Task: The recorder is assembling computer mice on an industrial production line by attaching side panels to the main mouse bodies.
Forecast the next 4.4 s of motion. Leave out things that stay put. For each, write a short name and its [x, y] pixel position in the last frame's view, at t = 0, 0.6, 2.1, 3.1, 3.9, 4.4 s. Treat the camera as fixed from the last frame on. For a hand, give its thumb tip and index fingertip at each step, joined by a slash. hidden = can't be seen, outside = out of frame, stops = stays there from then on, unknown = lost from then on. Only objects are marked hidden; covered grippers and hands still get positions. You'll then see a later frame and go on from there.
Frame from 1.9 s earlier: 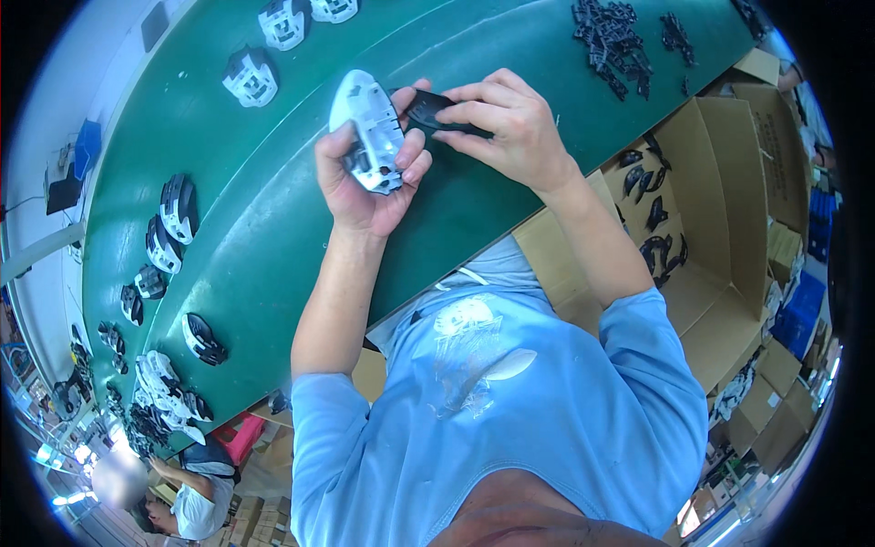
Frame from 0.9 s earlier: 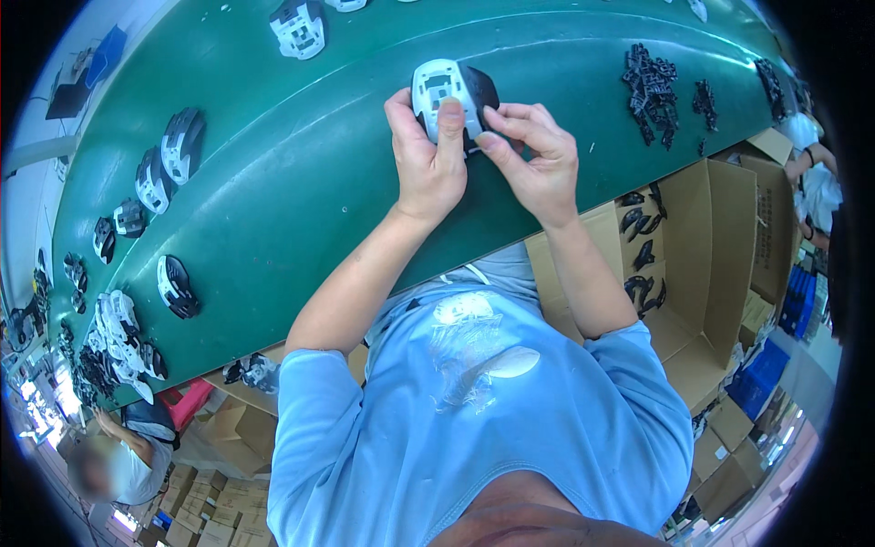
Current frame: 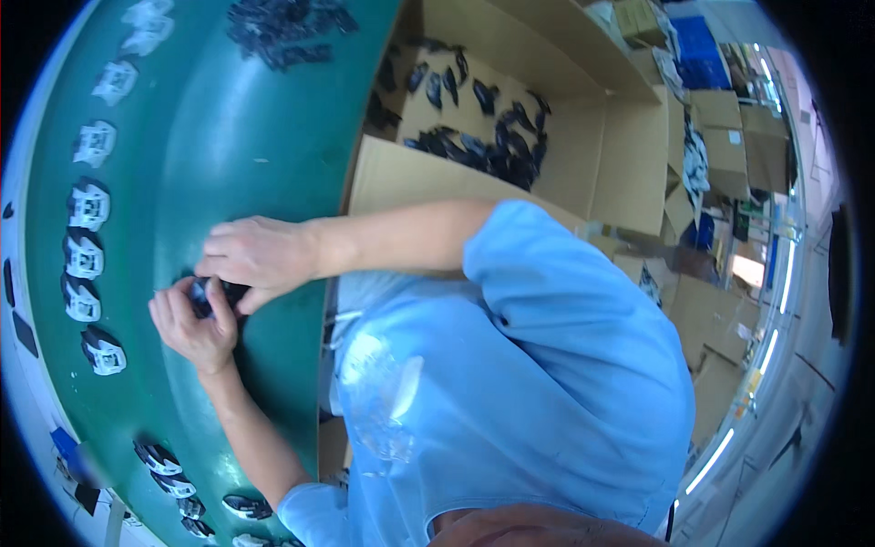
white and black mouse body: [209, 295] [162, 389] hidden [151, 483] stops
white and black mouse body: [103, 353] [103, 353] [100, 382] [166, 349] [185, 323] [159, 319]
bunch of black side panels: hidden hidden [438, 165] [257, 91] [194, 175] [194, 175]
left hand: [206, 274]/[193, 281] [175, 369]/[145, 384] [103, 362]/[90, 386] [183, 346]/[143, 340] [204, 316]/[155, 329] [195, 329]/[139, 300]
right hand: [246, 309]/[211, 273] [506, 134]/[518, 106] [436, 192]/[422, 160] [276, 122]/[250, 92] outside [316, 4]/outside

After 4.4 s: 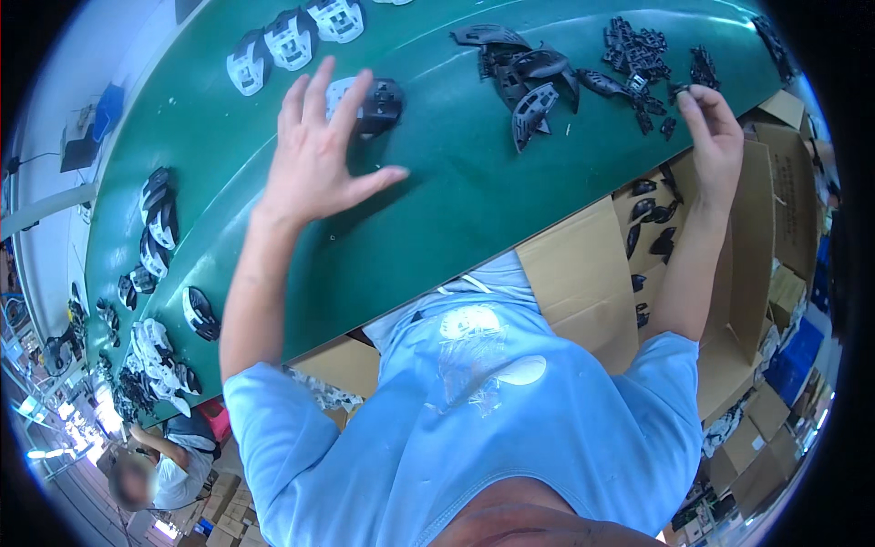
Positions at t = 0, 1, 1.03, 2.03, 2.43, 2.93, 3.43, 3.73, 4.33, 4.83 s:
white and black mouse body: [364, 104] [381, 119] [382, 120] [427, 141] [388, 140] [390, 130] [401, 117] [397, 118] [393, 126] [401, 156]
small black button piece: [680, 92] [485, 180] [459, 173] [441, 163] [383, 166] [381, 156] [418, 129] [425, 130] hidden hidden
black mouse side panel: [488, 36] [488, 36] [488, 36] [488, 36] [486, 18] [450, 121] [435, 96] [432, 101] [407, 103] [417, 166]
left hand: [374, 147]/[374, 74] [393, 122]/[373, 95] [383, 117]/[378, 95] [431, 144]/[424, 116] [374, 137]/[421, 104] [367, 120]/[416, 95] [348, 103]/[395, 92] [363, 107]/[392, 104] [354, 135]/[386, 112] [426, 144]/[404, 124]
right hand: [684, 96]/[683, 85] [508, 177]/[511, 156] [477, 172]/[479, 151] [459, 140]/[465, 113] [471, 1]/outside [451, 130]/[451, 106] [443, 144]/[440, 102] [440, 147]/[434, 106] [410, 179]/[421, 103] [417, 186]/[423, 135]

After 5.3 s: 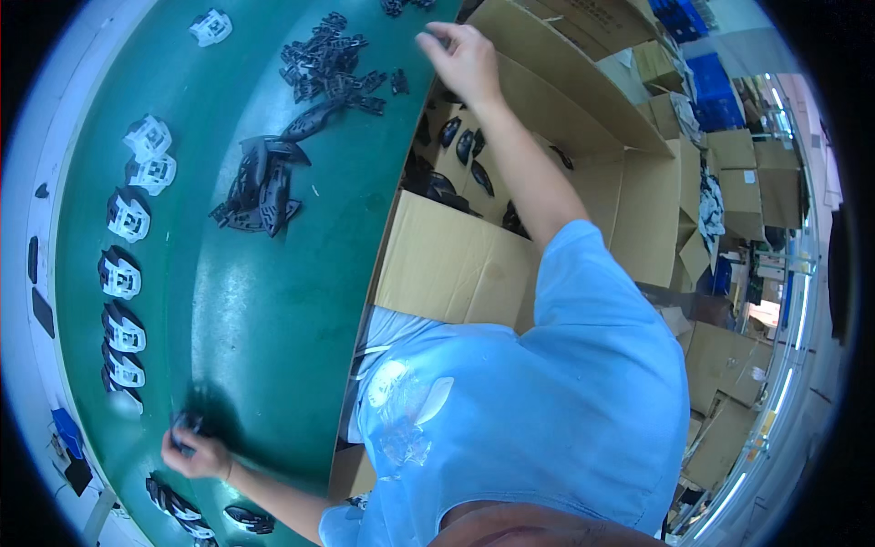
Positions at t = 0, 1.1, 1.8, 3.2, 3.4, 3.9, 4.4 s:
white and black mouse body: [187, 431] [169, 485] stops
white and black mouse body: [124, 397] [152, 417] [225, 344] [239, 344] [236, 344] [234, 324] [230, 332]
small black button piece: hidden [345, 218] [259, 334] [259, 353] [256, 345] [260, 314] [260, 305]
black mouse side panel: hidden hidden hidden [256, 294] [246, 287] [230, 303] [232, 294]
left hand: [173, 424]/[170, 428] [167, 405]/[137, 402] [241, 332]/[213, 316] [216, 345]/[232, 294] [208, 347]/[229, 296] [205, 340]/[216, 312] [210, 333]/[221, 308]
right hand: [408, 44]/[422, 29] [347, 214]/[335, 206] [259, 339]/[257, 326] [273, 298]/[255, 288] [271, 289]/[245, 281] [271, 314]/[239, 302] [273, 306]/[241, 299]

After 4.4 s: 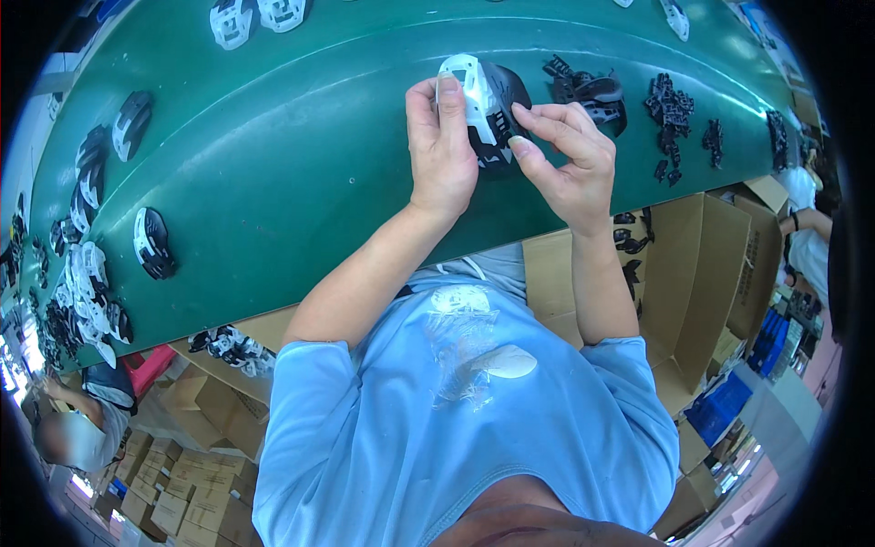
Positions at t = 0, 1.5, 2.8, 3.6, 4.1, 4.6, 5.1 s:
white and black mouse body: [472, 105] [407, 126] [133, 138] stops
black mouse side panel: [510, 96] [467, 154] hidden hidden hidden hidden hidden
white and black mouse body: [231, 22] [231, 22] [189, 47] [455, 107] [464, 112] [473, 124] [470, 127]
small black button piece: hidden hidden [629, 164] [450, 140] [463, 140] [464, 156] [433, 158]
left hand: [440, 78]/[453, 81] [481, 138]/[464, 110] [221, 45]/[196, 33] [441, 100]/[426, 72] [450, 126]/[429, 78] [455, 135]/[437, 85] [450, 132]/[458, 92]
right hand: [513, 145]/[515, 108] [460, 167]/[482, 121] [636, 173]/[641, 162] [452, 149]/[469, 145] [462, 151]/[476, 132] [473, 155]/[487, 143] [580, 104]/[585, 82]

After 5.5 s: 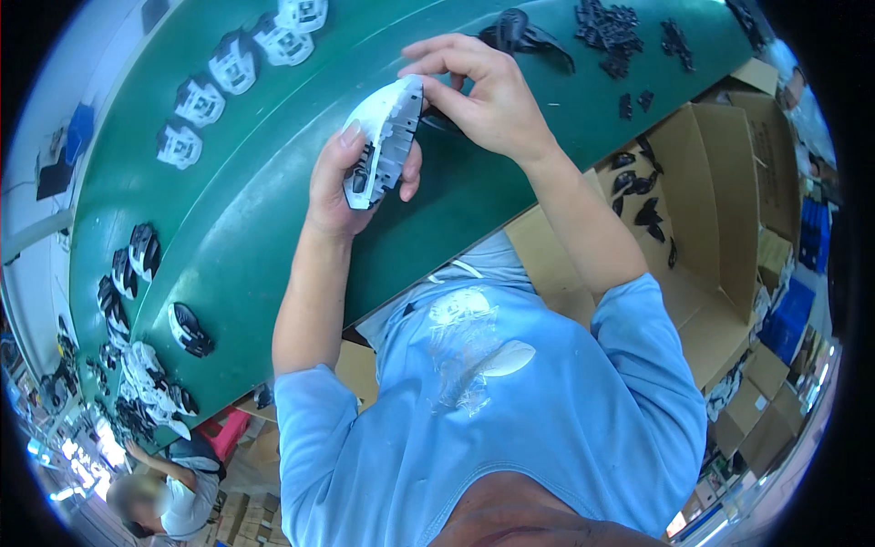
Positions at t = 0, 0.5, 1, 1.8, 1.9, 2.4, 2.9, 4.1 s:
white and black mouse body: [383, 139] [353, 141] [346, 128] [349, 130] [353, 135] [406, 151] [377, 168] [139, 267]
small black button piece: [362, 170] [366, 161] [372, 136] hidden hidden hidden hidden hidden
black mouse side panel: [440, 115] [409, 104] [374, 103] [378, 109] [373, 111] [431, 141] [415, 163] hidden
white and black mouse body: [179, 144] [179, 144] [179, 144] [179, 144] [179, 144] [179, 144] [179, 144] [168, 174]
left hand: [352, 132]/[411, 107] [329, 127]/[369, 106] [313, 130]/[332, 96] [347, 132]/[331, 115] [342, 141]/[330, 121] [432, 183]/[389, 106] [425, 191]/[390, 128] [163, 202]/[151, 159]
right hand: [418, 86]/[410, 71] [437, 135]/[428, 107] [405, 150]/[393, 115] [401, 173]/[390, 122] [391, 182]/[389, 120] [426, 158]/[415, 116] [405, 190]/[406, 134] [690, 104]/[685, 94]

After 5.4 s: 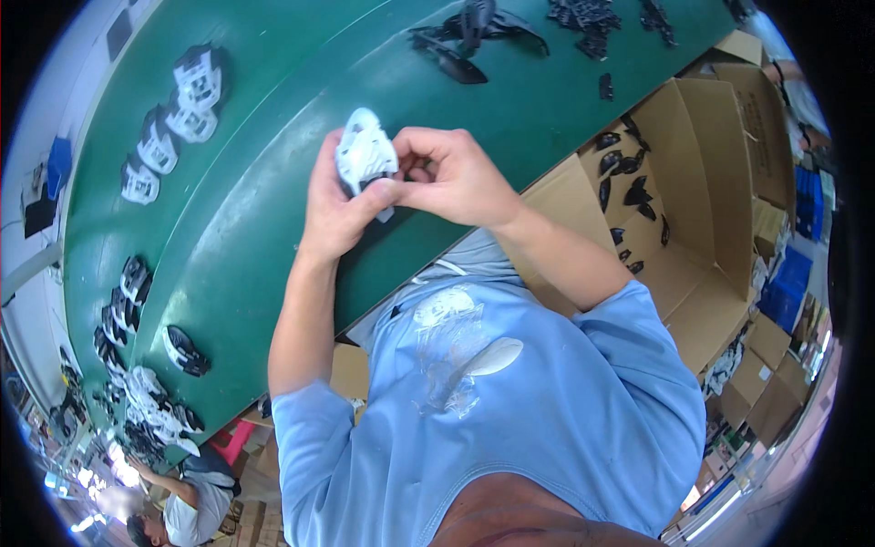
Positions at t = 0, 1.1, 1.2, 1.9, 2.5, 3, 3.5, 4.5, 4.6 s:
white and black mouse body: [366, 159] [333, 153] [334, 154] [332, 139] [344, 129] [369, 146] [381, 160] [138, 282] [138, 282]
small black button piece: [381, 179] [356, 191] [355, 191] [364, 163] [370, 143] hidden hidden hidden hidden
black mouse side panel: [451, 60] [451, 60] [451, 60] [399, 92] [372, 108] [368, 118] hidden hidden hidden
white and black mouse body: [139, 179] [139, 179] [139, 179] [139, 179] [139, 179] [139, 179] [139, 179] [117, 191] [113, 179]
small black button piece: hidden [418, 89] [423, 86] [423, 86] [423, 86] [423, 86] [423, 86] [464, 70] [479, 80]
left hand: [389, 177]/[363, 132] [348, 168]/[360, 129] [346, 158]/[352, 125] [337, 132]/[327, 122] [324, 133]/[332, 124] [377, 171]/[322, 130] [414, 161]/[376, 140] [129, 178]/[107, 211] [140, 172]/[112, 196]
right hand: [381, 191]/[388, 174] [420, 139]/[414, 117] [414, 140]/[406, 117] [417, 138]/[407, 100] [391, 157]/[373, 128] [401, 184]/[390, 117] [402, 194]/[388, 137] [477, 61]/[479, 57] [487, 71]/[491, 65]

